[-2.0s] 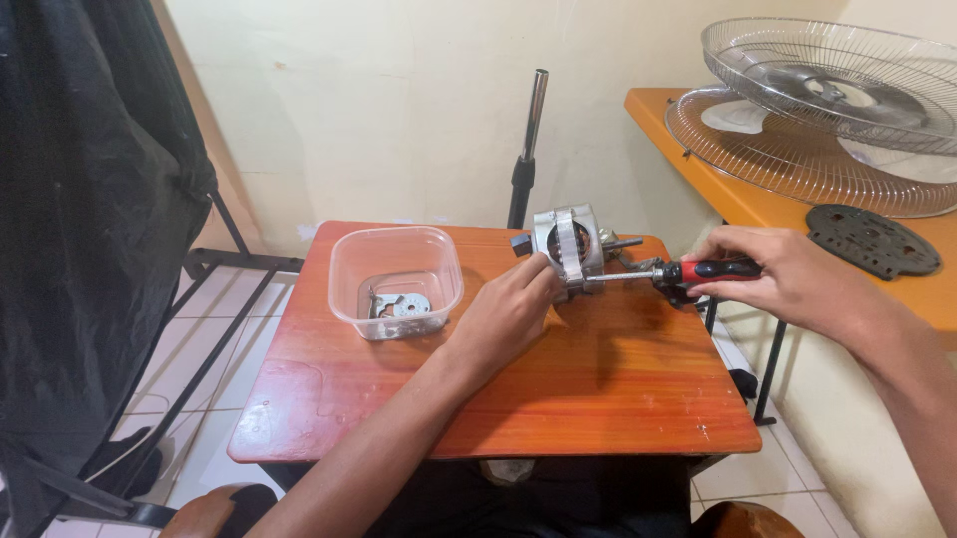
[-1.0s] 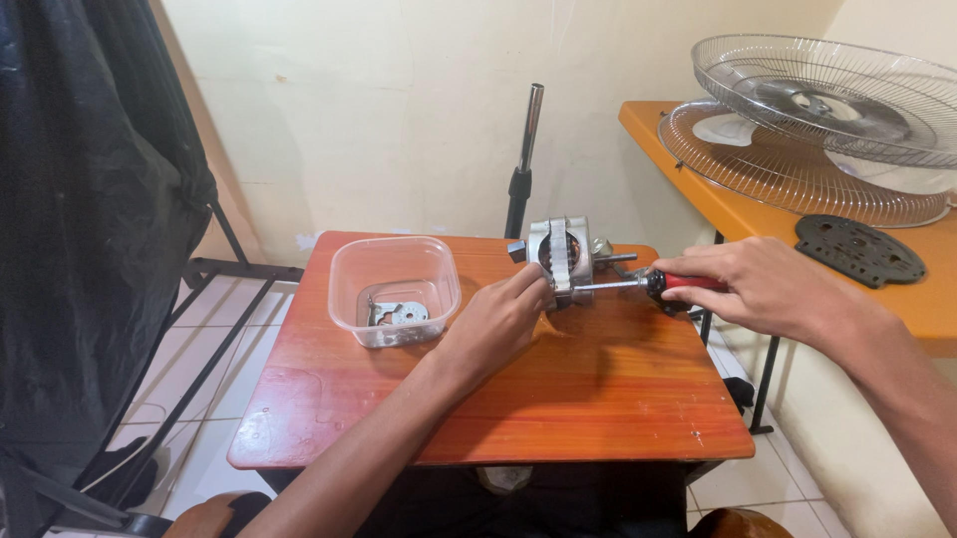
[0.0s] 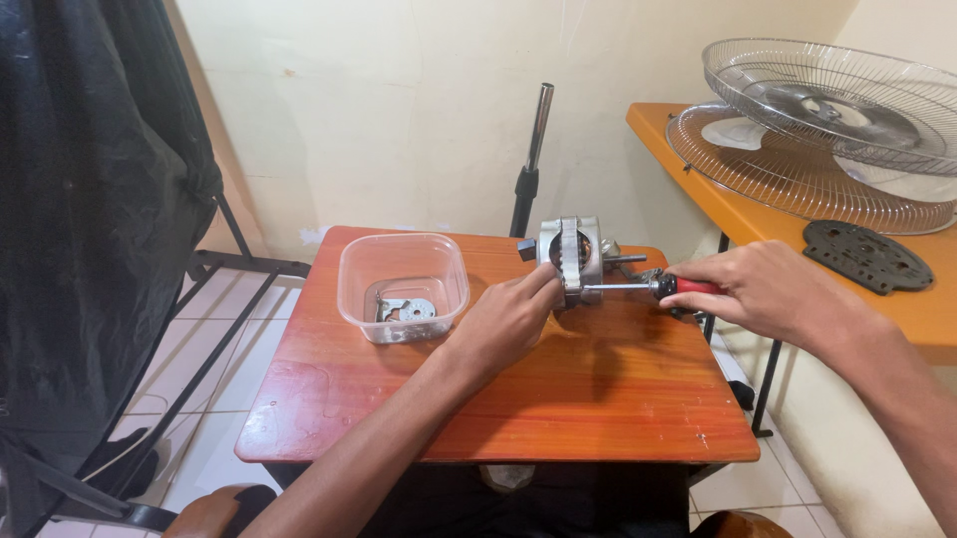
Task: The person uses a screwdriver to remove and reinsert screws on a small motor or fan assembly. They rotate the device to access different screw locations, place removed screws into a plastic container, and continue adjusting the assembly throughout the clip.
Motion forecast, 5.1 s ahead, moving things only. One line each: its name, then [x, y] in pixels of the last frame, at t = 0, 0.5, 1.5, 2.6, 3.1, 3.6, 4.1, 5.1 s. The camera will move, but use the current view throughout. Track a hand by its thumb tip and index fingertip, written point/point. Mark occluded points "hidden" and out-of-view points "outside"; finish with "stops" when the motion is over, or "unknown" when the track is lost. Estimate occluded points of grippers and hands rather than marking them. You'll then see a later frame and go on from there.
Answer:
red and black screwdriver: [665, 285] [670, 294] [670, 282] [534, 211] [524, 191] [533, 206] [524, 209] [484, 271]
metal fan motor: [571, 257] [572, 258] [571, 257] [582, 267] [569, 264] [566, 275] stops
left hand: [544, 302]/[551, 293] [554, 304]/[552, 294] [572, 298]/[569, 268] [543, 253]/[532, 243] [513, 222]/[522, 215] [515, 236]/[522, 228] [489, 225]/[493, 214] [446, 242]/[449, 250]
right hand: [663, 305]/[662, 275] [676, 314]/[704, 302] [682, 307]/[684, 283] [555, 276]/[580, 210] [570, 308]/[593, 226] [602, 321]/[576, 244] [597, 308]/[558, 286] [585, 336]/[567, 288]

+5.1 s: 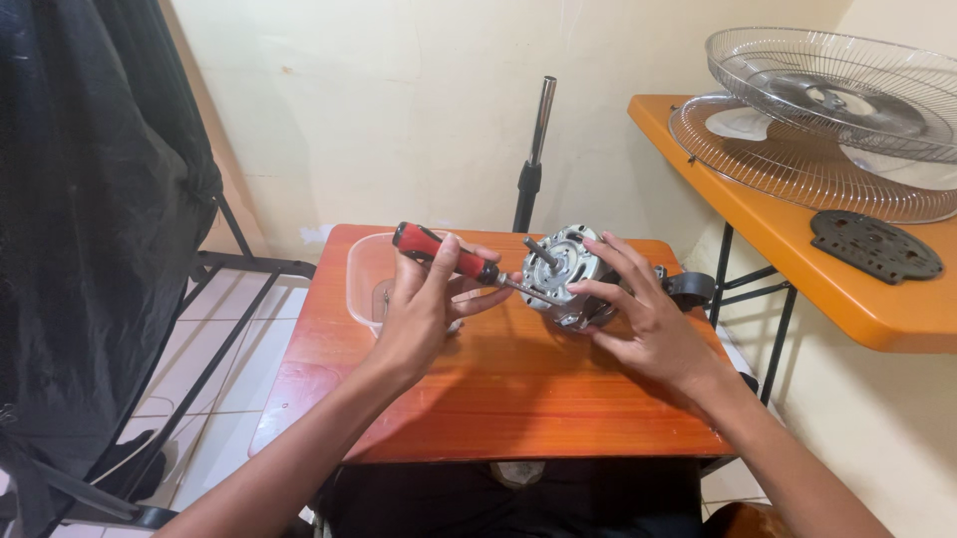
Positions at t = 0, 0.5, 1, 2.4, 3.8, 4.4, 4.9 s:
red and black screwdriver: [486, 272] [493, 281] [507, 273] [509, 286] [544, 223] stops
left hand: [447, 244]/[451, 251] [467, 256]/[464, 250] [502, 250]/[466, 231] [497, 303]/[499, 283] [538, 243]/[533, 220] [543, 241]/[546, 222] [551, 251]/[535, 229]
right hand: [588, 336]/[570, 287] [577, 343]/[569, 289] [570, 347]/[573, 281] [565, 341]/[604, 240] [567, 342]/[608, 241] [567, 339]/[614, 249] [564, 340]/[607, 252]

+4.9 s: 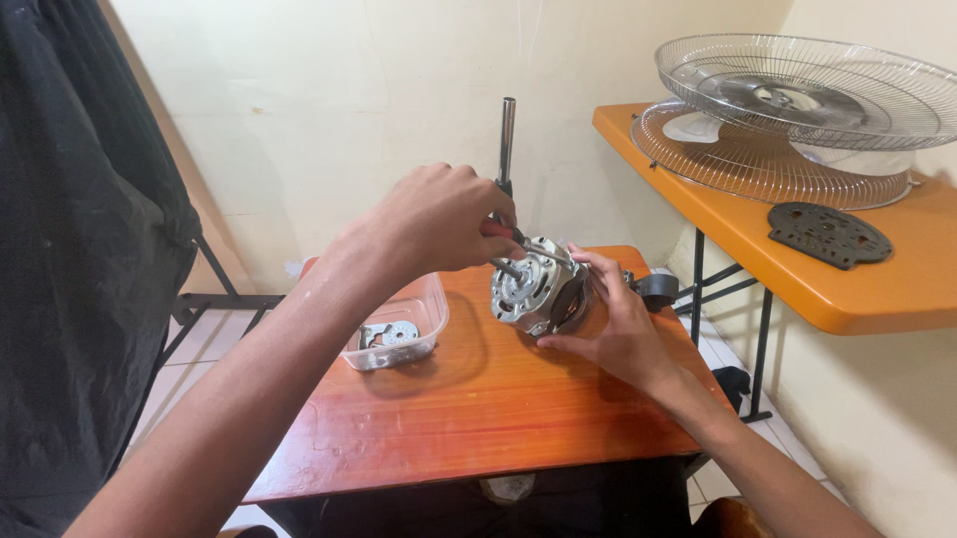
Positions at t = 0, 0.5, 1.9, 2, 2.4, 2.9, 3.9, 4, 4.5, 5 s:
red and black screwdriver: [510, 235] [518, 238] [541, 249] [549, 252] [497, 245] [505, 247] [478, 262] [486, 272] [507, 329] [501, 308]
metal fan motor: [541, 288] [543, 290] [542, 293] [546, 294] [549, 295] [546, 285] [542, 286] [549, 284] [556, 286] [560, 296]
left hand: [514, 259]/[497, 237] [521, 261]/[524, 227] [506, 244]/[523, 246] [508, 259]/[544, 246] [521, 258]/[531, 248] [506, 255]/[494, 249] [507, 264]/[489, 272] [512, 278]/[497, 275] [517, 337]/[502, 333] [535, 346]/[517, 288]
right hand: [538, 343]/[571, 255] [541, 343]/[575, 253] [543, 341]/[566, 252] [541, 343]/[569, 248] [541, 344]/[572, 248] [552, 345]/[593, 235] [548, 265]/[542, 274] [555, 277]/[553, 263] [567, 318]/[566, 242] [599, 347]/[562, 251]

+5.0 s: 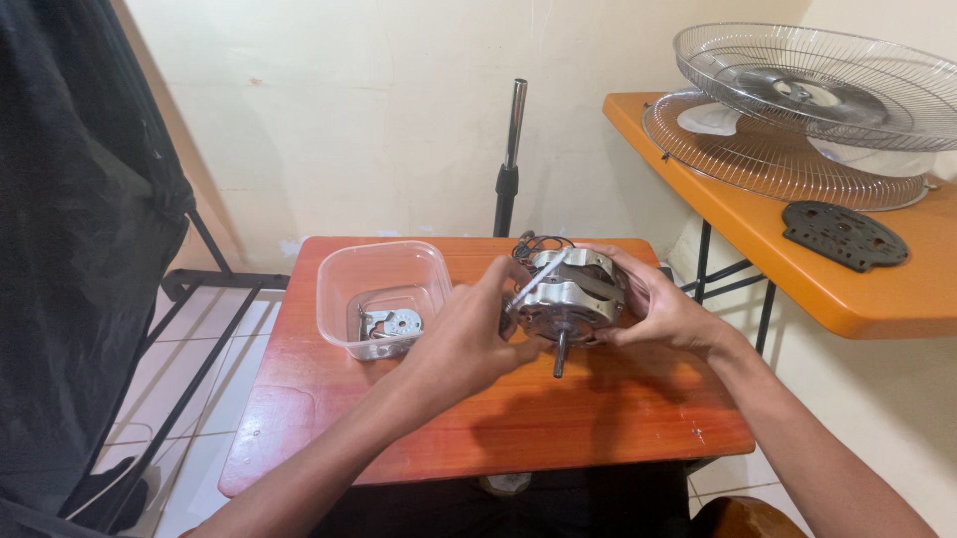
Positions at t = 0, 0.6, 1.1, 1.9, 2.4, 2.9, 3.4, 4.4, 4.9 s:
red and black screwdriver: [511, 306] [514, 278] [504, 283] [481, 268] [515, 293] [508, 285] [455, 255] [349, 292] [368, 330]
clear plastic container: [383, 299] [383, 299] [383, 299] [383, 299] [383, 299] [383, 299] [383, 299] [406, 295] [420, 305]
left hand: [546, 347]/[528, 286] [529, 329]/[529, 247] [511, 309]/[508, 238] [516, 313]/[493, 244] [548, 340]/[537, 271] [536, 335]/[545, 269] [501, 260]/[506, 236] [358, 299]/[360, 260] [384, 322]/[379, 300]
right hand: [608, 349]/[573, 250] [599, 335]/[573, 247] [528, 320]/[560, 242] [558, 279]/[564, 239] [597, 326]/[595, 252] [577, 332]/[595, 262] [570, 312]/[636, 262] [442, 333]/[428, 319] [449, 346]/[440, 332]

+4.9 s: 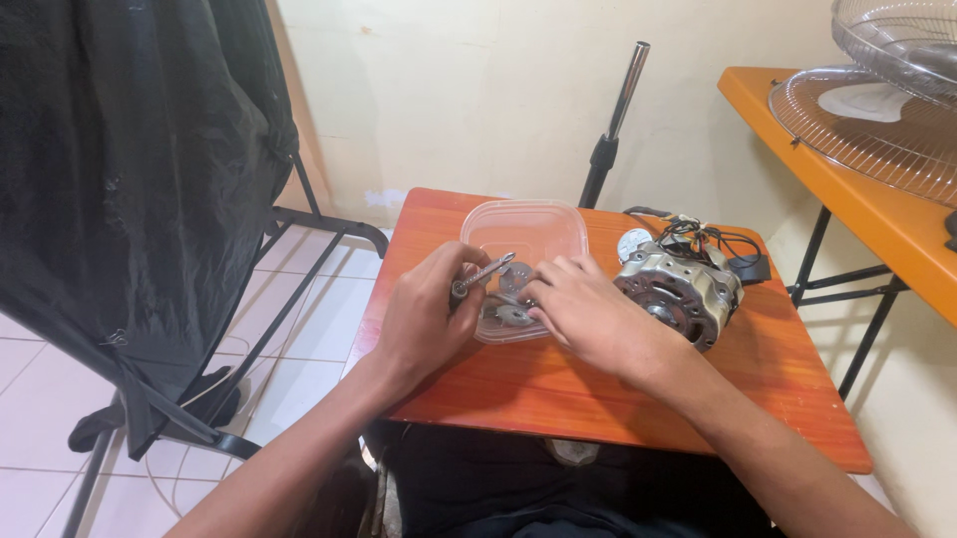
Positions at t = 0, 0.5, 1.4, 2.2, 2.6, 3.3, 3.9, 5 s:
perforated metal plate: [513, 294] [507, 315] hidden hidden hidden [510, 297] stops
left hand: [478, 281]/[478, 258] [484, 292]/[487, 274] stops
right hand: [532, 316]/[523, 300] [531, 322]/[524, 303] [524, 336]/[516, 315] [538, 306]/[523, 294] [548, 298]/[534, 302] [530, 324]/[529, 312] [535, 296]/[530, 279] [553, 308]/[548, 306]

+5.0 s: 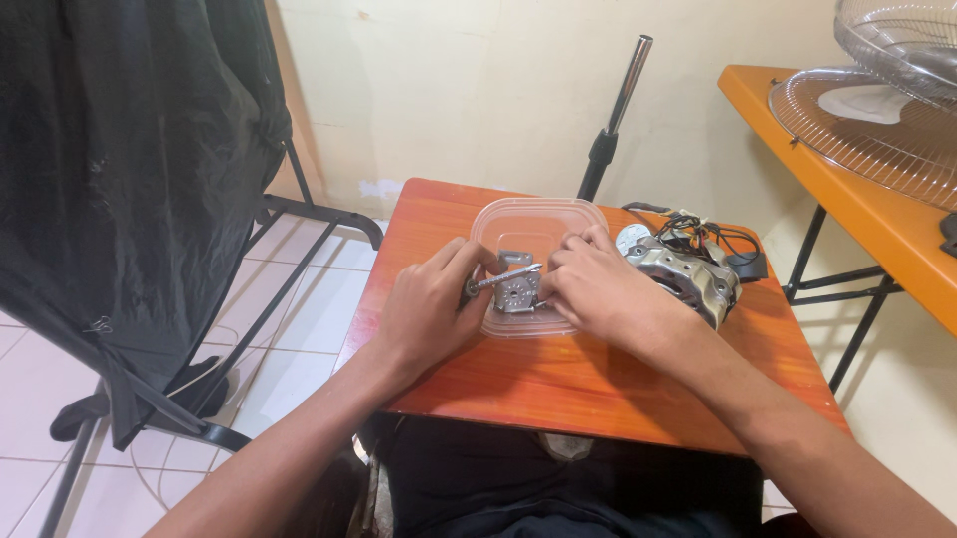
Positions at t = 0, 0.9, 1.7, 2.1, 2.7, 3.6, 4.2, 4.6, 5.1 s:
red and black screwdriver: [476, 285] [471, 282] [438, 239] [630, 264] [675, 258] [641, 243] [640, 248] [649, 258] [658, 257]
metal fan motor: [682, 278] [682, 278] [682, 278] [725, 297] [738, 305] [726, 297] [711, 297] stops
clear plastic container: [537, 265] [534, 265] [511, 247] stops
small silver screw: [541, 305] [539, 310] [612, 248] [711, 256] [725, 258] [716, 304] [704, 295] stops
left hand: [488, 287]/[488, 269] [484, 280]/[482, 264] [454, 238]/[444, 219] [679, 276]/[672, 240] [730, 267]/[726, 250] [694, 253]/[685, 237] [693, 259]/[682, 242] [700, 269]/[689, 257] [706, 272]/[694, 257]
right hand: [555, 302]/[550, 301] [552, 312]/[544, 307] [623, 255]/[624, 248] [727, 269]/[711, 261] [745, 270]/[715, 263] [724, 319]/[724, 294] [709, 296]/[740, 258] [720, 307]/[715, 268] [710, 306]/[707, 267]

